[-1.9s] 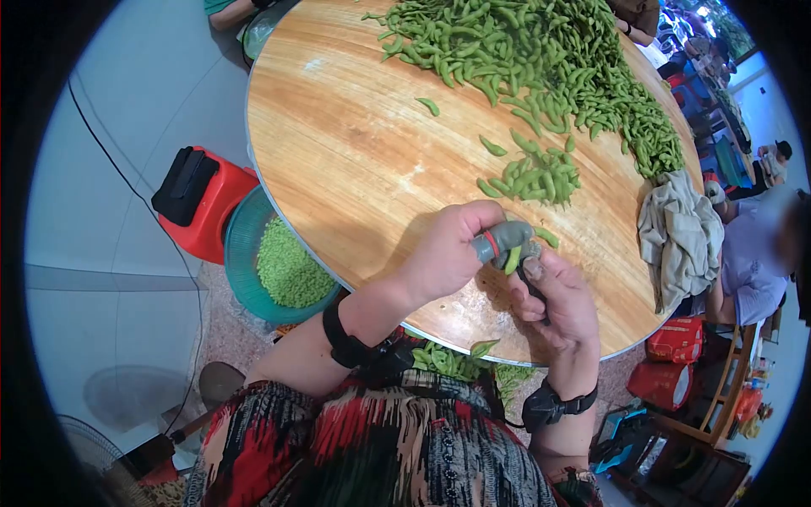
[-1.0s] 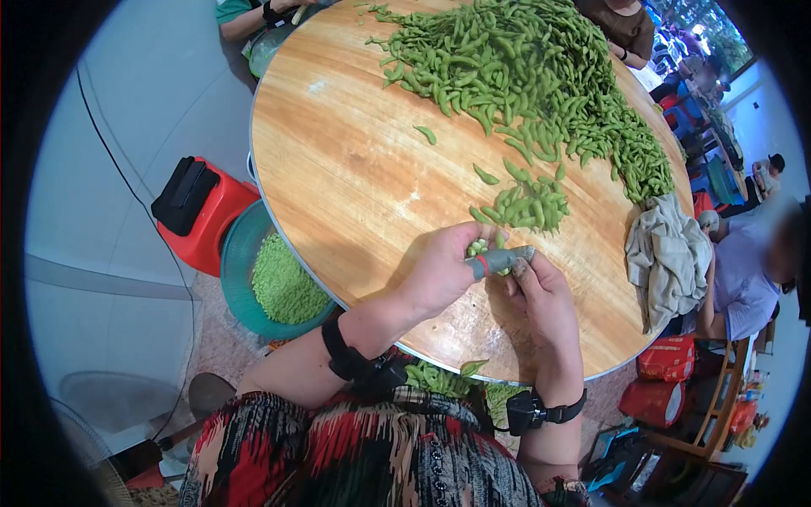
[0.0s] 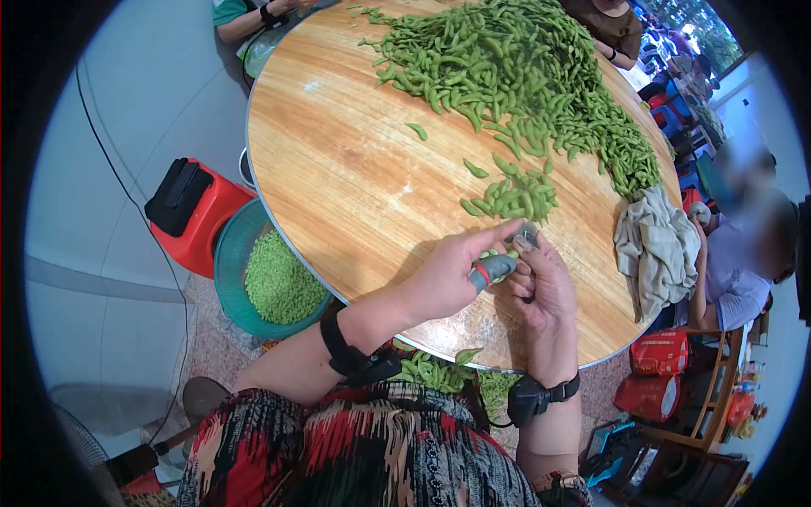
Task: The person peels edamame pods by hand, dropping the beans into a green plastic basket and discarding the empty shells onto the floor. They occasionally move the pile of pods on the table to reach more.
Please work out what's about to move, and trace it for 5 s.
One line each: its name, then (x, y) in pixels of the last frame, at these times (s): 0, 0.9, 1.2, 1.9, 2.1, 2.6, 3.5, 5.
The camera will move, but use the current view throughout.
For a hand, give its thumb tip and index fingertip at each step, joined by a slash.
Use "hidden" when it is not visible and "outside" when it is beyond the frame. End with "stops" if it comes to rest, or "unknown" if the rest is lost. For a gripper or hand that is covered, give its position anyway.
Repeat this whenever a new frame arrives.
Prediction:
green edamame pod: (512, 252) (514, 267) (521, 245) (491, 239) (495, 244) (504, 252) (427, 392) hidden
green edamame pod: (526, 251) (526, 251) (526, 251) (526, 251) (526, 251) (526, 251) (524, 249) (491, 256)
handful of shelled beans: (487, 256) (486, 258) (485, 259) (466, 252) (472, 256) (487, 260) hidden (473, 254)
left hand: (498, 272)/(517, 226) (504, 275)/(516, 250) (507, 269)/(520, 250) (499, 258)/(501, 252) (499, 263)/(501, 257) (517, 271)/(515, 261) (485, 241)/(497, 231) (499, 264)/(503, 259)
right hand: (521, 238)/(518, 236) (520, 263)/(525, 253) (555, 243)/(544, 243) (522, 274)/(508, 287) (522, 276)/(510, 287) (523, 281)/(512, 285) (537, 272)/(546, 269) (503, 280)/(494, 285)

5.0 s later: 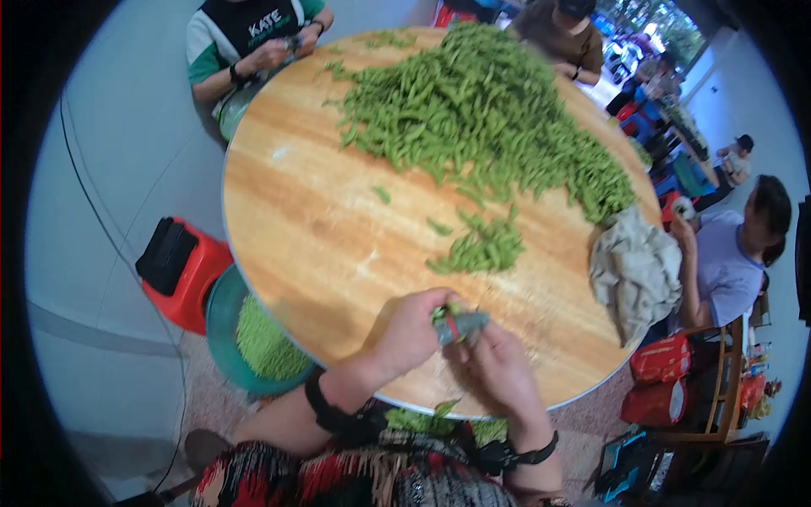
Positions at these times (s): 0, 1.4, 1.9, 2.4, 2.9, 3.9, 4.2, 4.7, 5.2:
green edamame pod: (456, 314) (467, 324) (480, 326) (484, 385) hidden hidden hidden hidden hidden
green edamame pod: hidden hidden hidden hidden hidden (474, 339) (457, 338) (471, 401) hidden
green edamame pod: hidden hidden hidden hidden hidden (471, 308) (471, 308) (471, 308) (479, 334)
small pile of edamame pods: (484, 245) (484, 245) (484, 245) (484, 245) (465, 246) (493, 252) stops
handful of shelled beans: (438, 314) (453, 323) (432, 325) (411, 326) hidden hidden hidden hidden hidden
left hand: (464, 322)/(468, 316) (465, 326)/(464, 284) (465, 320)/(471, 310) (426, 336)/(435, 328) (245, 330)/(238, 307) (469, 340)/(474, 340) (467, 356)/(472, 350) (457, 385)/(480, 375) (464, 326)/(468, 303)
right hand: (471, 336)/(462, 341) (474, 307)/(476, 298) (493, 296)/(495, 289) (490, 338)/(488, 327) (450, 243)/(457, 237) (484, 344)/(472, 349) (470, 351)/(464, 357) (489, 309)/(501, 305) (490, 310)/(502, 304)

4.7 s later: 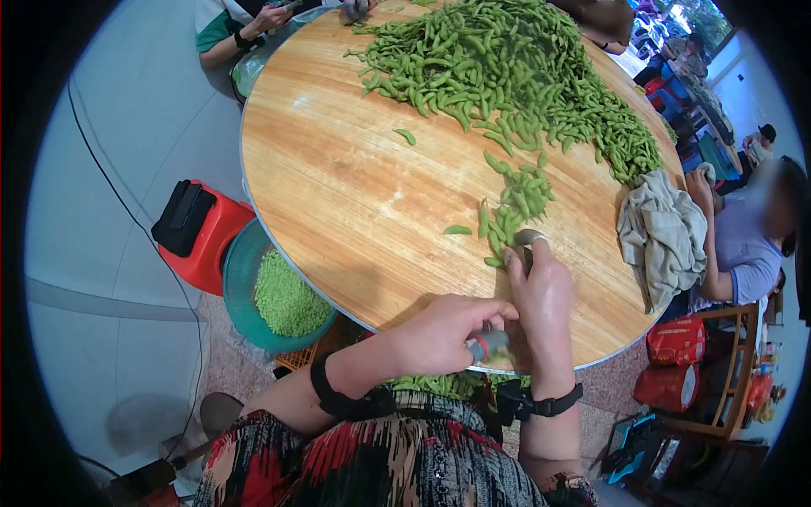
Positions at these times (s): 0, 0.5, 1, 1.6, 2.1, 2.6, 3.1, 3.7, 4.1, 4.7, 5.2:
green edamame pod: (497, 247) (507, 279) (494, 279) (491, 265) (504, 281) (526, 382) hidden hidden hidden hidden hidden
green edamame pod: hidden hidden hidden hidden hidden (506, 282) (516, 261) (492, 284) (494, 297) (534, 266) (534, 276)
left hand: (482, 333)/(507, 322) (492, 269)/(496, 244) (491, 262)/(490, 259) (498, 284)/(496, 272) (504, 303)/(516, 274) (472, 264)/(478, 248) (498, 278)/(500, 266) (492, 272)/(491, 274) (495, 284)/(499, 287) (501, 296)/(515, 262) (513, 307)/(525, 295)
right hand: (517, 255)/(530, 251) (519, 255)/(530, 250) (519, 287)/(503, 301) (505, 287)/(496, 290) (520, 279)/(523, 262) (521, 340)/(511, 331) (519, 274)/(532, 270) (516, 290)/(500, 304) (507, 300)/(494, 302) (533, 282)/(530, 271) (532, 292)/(529, 273)

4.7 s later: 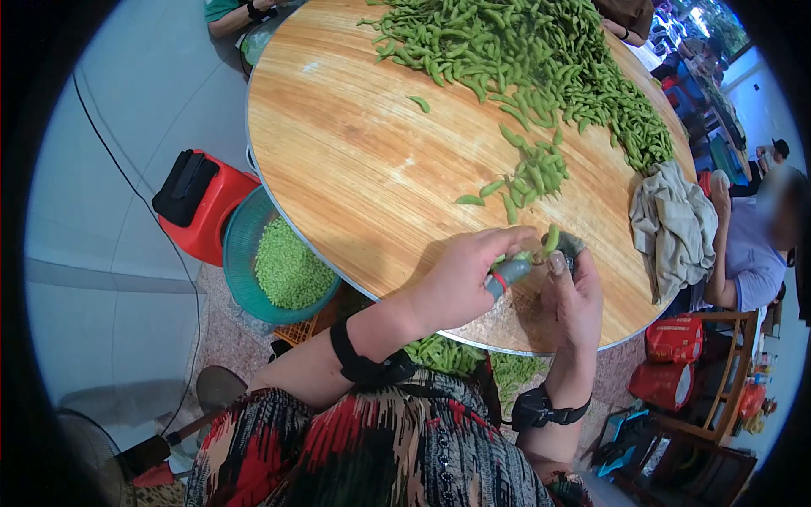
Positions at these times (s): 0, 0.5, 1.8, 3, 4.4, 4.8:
green edamame pod: hidden hidden (497, 219) (510, 246) (525, 289) (532, 281)
handful of shelled beans: hidden hidden hidden (490, 249) (506, 267) (501, 261)
left hand: (515, 270)/(531, 235) (528, 282)/(540, 270) (507, 256)/(521, 250) (526, 263)/(528, 256) (527, 286)/(534, 275) (520, 276)/(531, 263)
right hand: (548, 258)/(544, 247) (546, 268)/(544, 248) (519, 269)/(509, 270) (523, 272)/(511, 279) (544, 261)/(544, 249) (551, 250)/(554, 238)

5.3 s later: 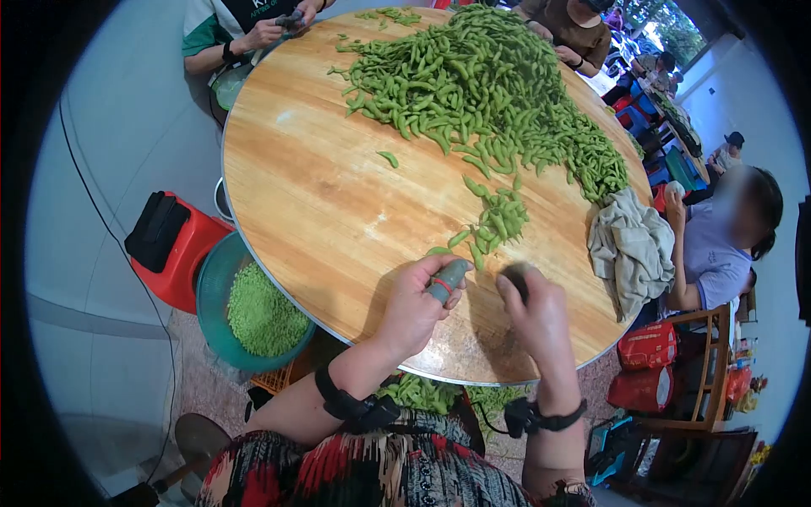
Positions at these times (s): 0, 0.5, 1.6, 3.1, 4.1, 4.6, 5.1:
green edamame pod: (476, 256) (485, 301) (467, 297) hidden hidden hidden hidden
green edamame pod: (438, 251) (438, 251) (438, 251) (442, 252) (479, 302) (478, 316) (470, 299)
left hand: (458, 276)/(470, 266) (473, 301)/(485, 278) (486, 310)/(492, 304) (231, 296)/(233, 286) (483, 286)/(473, 288) (486, 302)/(478, 304) (486, 307)/(490, 300)
right hand: (498, 290)/(505, 282) (498, 292)/(491, 302) (489, 316)/(479, 322) (475, 273)/(478, 259) (504, 308)/(491, 325) (496, 311)/(483, 314) (491, 312)/(482, 316)

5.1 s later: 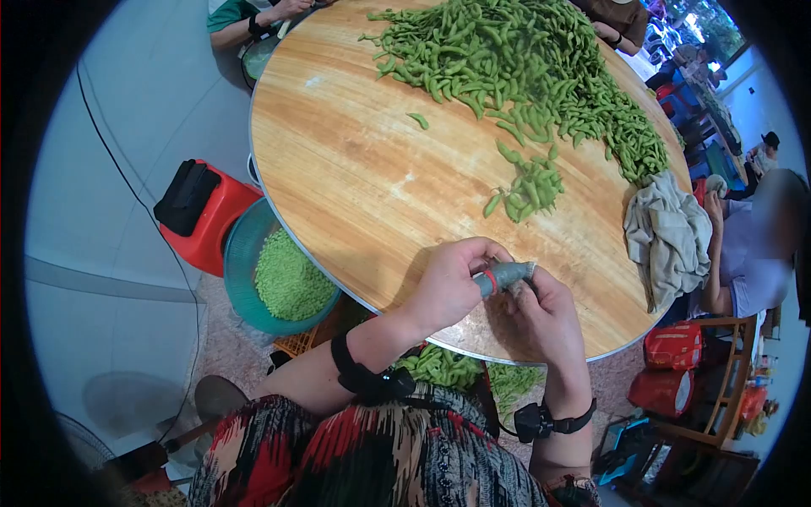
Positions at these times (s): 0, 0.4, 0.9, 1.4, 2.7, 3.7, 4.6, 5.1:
green edamame pod: (492, 205) (492, 205) (492, 205) (492, 205) (491, 239) (502, 265) (518, 257) (508, 247)
left hand: (511, 276)/(516, 269) (470, 237)/(475, 226) (474, 240)/(480, 231) (501, 297)/(519, 273) (481, 257)/(489, 236) (508, 244)/(512, 242) (521, 268)/(524, 258) (497, 248)/(510, 231)
right hand: (516, 283)/(507, 286) (481, 239)/(477, 242) (491, 214)/(501, 205) (520, 257)/(520, 249) (499, 255)/(500, 254) (525, 268)/(514, 285) (540, 270)/(531, 280) (523, 257)/(517, 274)

